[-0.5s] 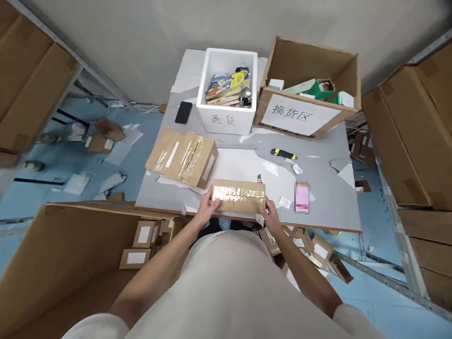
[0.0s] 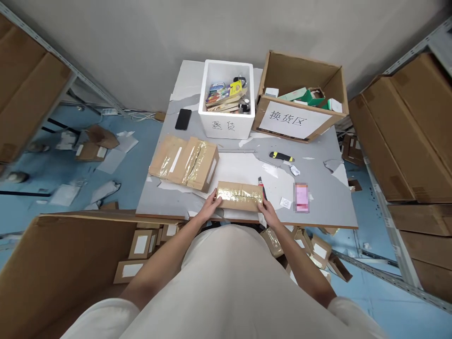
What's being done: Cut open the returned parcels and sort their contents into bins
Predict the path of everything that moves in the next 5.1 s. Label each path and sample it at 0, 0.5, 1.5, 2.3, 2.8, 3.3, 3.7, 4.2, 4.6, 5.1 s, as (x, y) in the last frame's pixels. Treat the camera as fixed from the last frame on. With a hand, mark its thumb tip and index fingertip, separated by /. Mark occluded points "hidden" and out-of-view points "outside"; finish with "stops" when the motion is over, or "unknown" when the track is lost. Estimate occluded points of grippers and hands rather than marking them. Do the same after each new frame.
small taped cardboard parcel: (239, 197) (233, 198) (233, 198) (238, 194) (237, 186) (236, 184) (236, 189) (235, 188) (236, 187) (235, 184)
right hand: (259, 202)/(259, 194) (209, 161)/(214, 159) (193, 162)/(201, 152) (255, 205)/(257, 196) (253, 195)/(254, 187) (257, 202)/(256, 190) (257, 188)/(254, 193) (256, 202)/(255, 193) (253, 204)/(252, 195) (255, 182)/(254, 190)

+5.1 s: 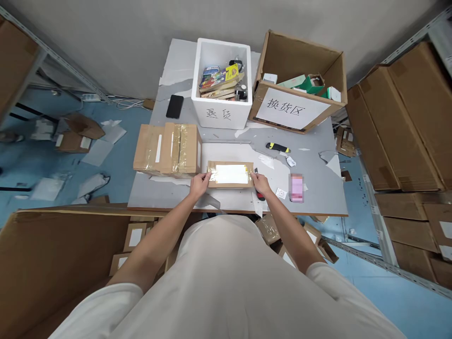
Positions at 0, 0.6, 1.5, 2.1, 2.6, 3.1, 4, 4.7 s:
red and black utility knife: (259, 190) (259, 190) (259, 190) (259, 190) (258, 179) (259, 163) (234, 171) (277, 182)
left hand: (211, 173)/(210, 178) (212, 188)/(212, 182) (209, 190)/(210, 184) (214, 179)/(211, 176) (213, 176)/(208, 173) (222, 190)/(225, 181) (220, 188)/(223, 184) (223, 187)/(225, 179)
right hand: (251, 173)/(250, 181) (249, 190)/(247, 182) (248, 194)/(247, 185) (250, 178)/(251, 185) (255, 187)/(260, 181) (258, 174)/(257, 159) (238, 176)/(226, 174) (282, 190)/(278, 177)

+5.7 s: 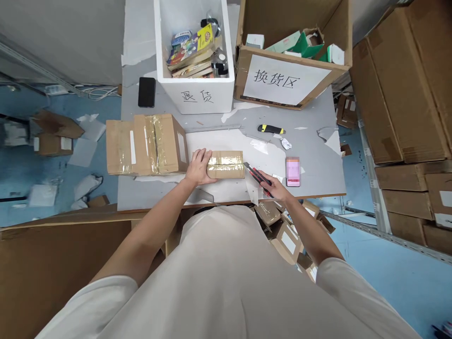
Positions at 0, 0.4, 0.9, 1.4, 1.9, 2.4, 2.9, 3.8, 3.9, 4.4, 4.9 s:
red and black utility knife: (258, 176) (264, 177) (257, 187) (247, 169) (231, 132) (247, 166) (253, 166) (259, 173) (260, 172) (258, 178) (267, 192)
left hand: (216, 180)/(212, 152) (216, 181)/(212, 152) (218, 182)/(212, 151) (197, 158)/(197, 153) (217, 187)/(213, 184) (214, 155)/(208, 145) (204, 158)/(203, 156) (221, 183)/(218, 151) stops
right hand: (260, 184)/(257, 171) (266, 181)/(264, 169) (260, 191)/(255, 180) (251, 166)/(250, 167) (236, 131)/(235, 132) (253, 167)/(254, 166) (258, 166)/(259, 165) (258, 179)/(259, 166) (258, 179)/(258, 166) (261, 189)/(258, 176) (267, 196)/(266, 183)

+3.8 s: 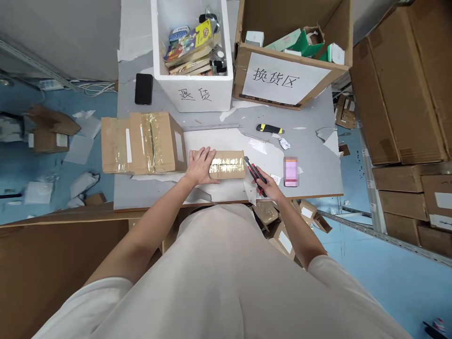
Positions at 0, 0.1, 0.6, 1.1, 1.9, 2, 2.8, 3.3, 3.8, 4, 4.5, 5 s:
red and black utility knife: (256, 175) (255, 172) (251, 177) (262, 194) (250, 174) (249, 174) (229, 185) (229, 185) (229, 185) (237, 180) (247, 173) (117, 195)
left hand: (219, 182)/(216, 150) (219, 181)/(216, 150) (217, 182)/(216, 151) (219, 181)/(215, 151) (208, 189)/(210, 175) (208, 187)/(208, 174) (197, 171)/(200, 172) (202, 186)/(202, 179) (193, 166)/(194, 174) (200, 165)/(195, 165) (206, 175)/(209, 172) (206, 178)/(211, 171)
right hand: (256, 179)/(257, 165) (256, 179)/(256, 165) (259, 189)/(256, 176) (265, 196)/(265, 183) (258, 180)/(260, 169) (258, 181)/(261, 169) (241, 167)/(241, 176) (239, 184)/(239, 176) (239, 163)/(241, 172) (238, 155)/(240, 165) (257, 177)/(261, 166) (217, 166)/(204, 158)

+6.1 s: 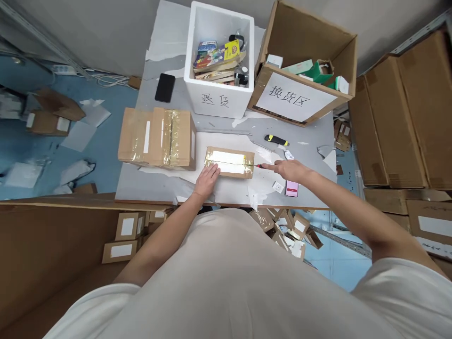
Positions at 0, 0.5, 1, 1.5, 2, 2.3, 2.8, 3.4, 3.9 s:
small taped cardboard parcel: (230, 163) (232, 164) (232, 165) (232, 164) (233, 163) (233, 164) (231, 165) (237, 168) (237, 169)
red and black utility knife: (268, 167) (296, 183) (291, 179) (289, 171) (285, 176) (284, 181) (277, 169) (265, 140) (273, 187)
left hand: (213, 177)/(222, 171) (226, 182)/(226, 155) (227, 181)/(226, 151) (228, 180)/(226, 151) (228, 177)/(227, 150) (228, 178)/(227, 150) (211, 151)/(211, 146) (227, 190)/(223, 188) (228, 147)/(228, 141)
right hand: (278, 172)/(261, 166) (272, 180)/(272, 170) (267, 181)/(266, 171) (266, 180)/(267, 171) (266, 189)/(262, 179) (271, 198)/(265, 188) (258, 174)/(258, 174) (253, 144)/(256, 144) (256, 194)/(256, 192)

